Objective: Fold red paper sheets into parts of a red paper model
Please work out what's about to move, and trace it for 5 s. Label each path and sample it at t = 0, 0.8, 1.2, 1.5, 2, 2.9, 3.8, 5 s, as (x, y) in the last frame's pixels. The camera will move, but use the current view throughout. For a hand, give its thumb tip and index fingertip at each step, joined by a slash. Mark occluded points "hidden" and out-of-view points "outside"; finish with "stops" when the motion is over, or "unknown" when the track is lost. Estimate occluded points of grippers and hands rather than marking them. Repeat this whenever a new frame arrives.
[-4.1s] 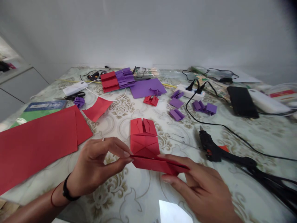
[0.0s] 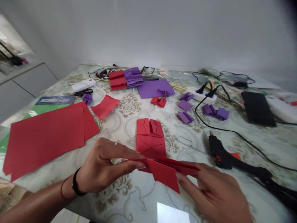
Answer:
partly folded red paper strip: (165, 170) (155, 168) (152, 167) (148, 164) (144, 165) (151, 169) (157, 163) (150, 186)
left hand: (143, 164)/(152, 164) (152, 193)/(158, 150) (154, 170)/(151, 172) (155, 170)/(149, 164) (153, 171)/(148, 170) (152, 167)/(152, 164) (143, 159)/(151, 157) (138, 170)/(140, 179)
right hand: (175, 169)/(165, 166) (169, 172)/(170, 179) (162, 174)/(164, 183) (158, 163)/(157, 169) (161, 164)/(160, 184) (154, 183)/(150, 172) (167, 162)/(166, 154) (171, 174)/(168, 177)

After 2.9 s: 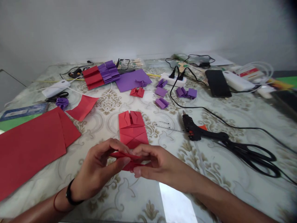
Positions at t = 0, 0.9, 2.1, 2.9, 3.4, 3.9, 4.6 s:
partly folded red paper strip: (129, 160) (134, 153) (133, 175) (135, 172) (133, 170) (131, 154) (123, 156)
left hand: (129, 158)/(128, 156) (122, 152)/(127, 149) (121, 164)/(123, 172) (126, 164)/(130, 172) (126, 162)/(127, 171) (107, 149)/(112, 159) (116, 155)/(120, 162)
right hand: (132, 172)/(130, 163) (144, 150)/(141, 142) (150, 159)/(147, 163) (145, 168)/(142, 172) (137, 164)/(136, 173) (141, 152)/(140, 155) (124, 155)/(124, 161)

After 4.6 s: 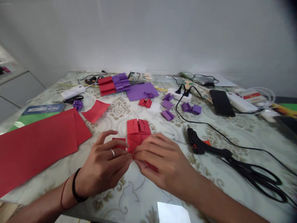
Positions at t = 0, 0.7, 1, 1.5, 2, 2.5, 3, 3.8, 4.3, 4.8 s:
partly folded red paper strip: (135, 156) (143, 161) (146, 169) (146, 173) (149, 165) (143, 169) (163, 161) (146, 171) (147, 171) (143, 163)
left hand: (129, 155)/(132, 161) (127, 156)/(131, 161) (136, 163)/(138, 167) (130, 161)/(134, 169) (135, 161)/(139, 167) (130, 161)/(133, 169) (119, 147)/(121, 154) (136, 166)/(138, 170) (131, 155)/(131, 160) (137, 176)/(140, 150)
right hand: (136, 156)/(136, 161) (155, 152)/(155, 159) (146, 165)/(145, 170) (155, 160)/(155, 167) (150, 164)/(148, 165) (148, 167)/(149, 177) (163, 156)/(164, 164) (153, 164)/(153, 173) (165, 150)/(159, 147) (156, 159)/(154, 162)

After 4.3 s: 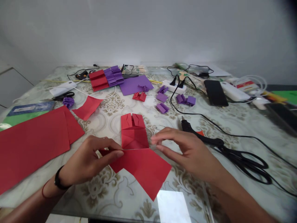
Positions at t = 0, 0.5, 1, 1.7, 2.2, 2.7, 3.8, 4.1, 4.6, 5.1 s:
partly folded red paper strip: (139, 166) (134, 158) (137, 156) (135, 148) (136, 114) (97, 147) (143, 151) (136, 150) (139, 156) (139, 155)
left hand: (122, 152)/(123, 156) (128, 173)/(132, 145) (123, 154)/(131, 154) (120, 146)/(128, 151) (152, 179)/(154, 160) unknown
right hand: (157, 144)/(150, 141) (148, 154)/(146, 157) (149, 141)/(143, 138) (148, 152)/(143, 136) (139, 132)/(156, 134) (119, 161)/(116, 147) (161, 158)/(147, 148) (154, 162)/(147, 154) (153, 169)/(148, 164) (157, 162)/(148, 157)

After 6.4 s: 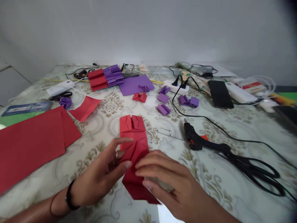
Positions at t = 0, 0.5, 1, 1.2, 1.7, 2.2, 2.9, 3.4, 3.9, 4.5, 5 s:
partly folded red paper strip: (138, 170) (145, 189) (144, 173) (143, 168) (143, 170) (140, 176) (141, 175) (139, 159) (136, 171) (131, 163) (141, 154)
left hand: (130, 161)/(134, 142) (138, 174)/(138, 158) (128, 165)/(134, 174) (114, 154)/(119, 161) (124, 165)/(130, 173) (133, 170)/(136, 181) (133, 169)/(139, 177) (116, 154)/(119, 160) (127, 168)/(132, 159) (125, 157)/(131, 156) (132, 171)/(132, 158)
right hand: (144, 179)/(135, 178) (144, 168)/(143, 175) (150, 173)/(151, 182) (160, 167)/(160, 175) (149, 171)/(148, 174) (144, 175)/(140, 184) (146, 174)/(144, 183) (165, 156)/(164, 163) (151, 168)/(148, 170) (143, 184)/(140, 159) (153, 153)/(147, 149)

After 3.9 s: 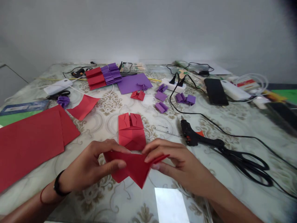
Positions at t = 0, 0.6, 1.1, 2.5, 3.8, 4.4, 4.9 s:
partly folded red paper strip: (135, 166) (129, 159) (139, 151) (140, 169) (143, 178) (142, 159) (139, 164)
left hand: (126, 164)/(131, 155) (124, 153)/(129, 152) (130, 166)/(130, 154) (123, 169)/(133, 162) (127, 184)/(141, 173) (127, 164)/(128, 155) (131, 175)/(140, 156)
right hand: (149, 163)/(145, 165) (141, 178)/(139, 155) (151, 149)/(145, 145) (149, 179)/(140, 160) (149, 184)/(135, 176) (153, 164)/(144, 166) (151, 168)/(140, 165)

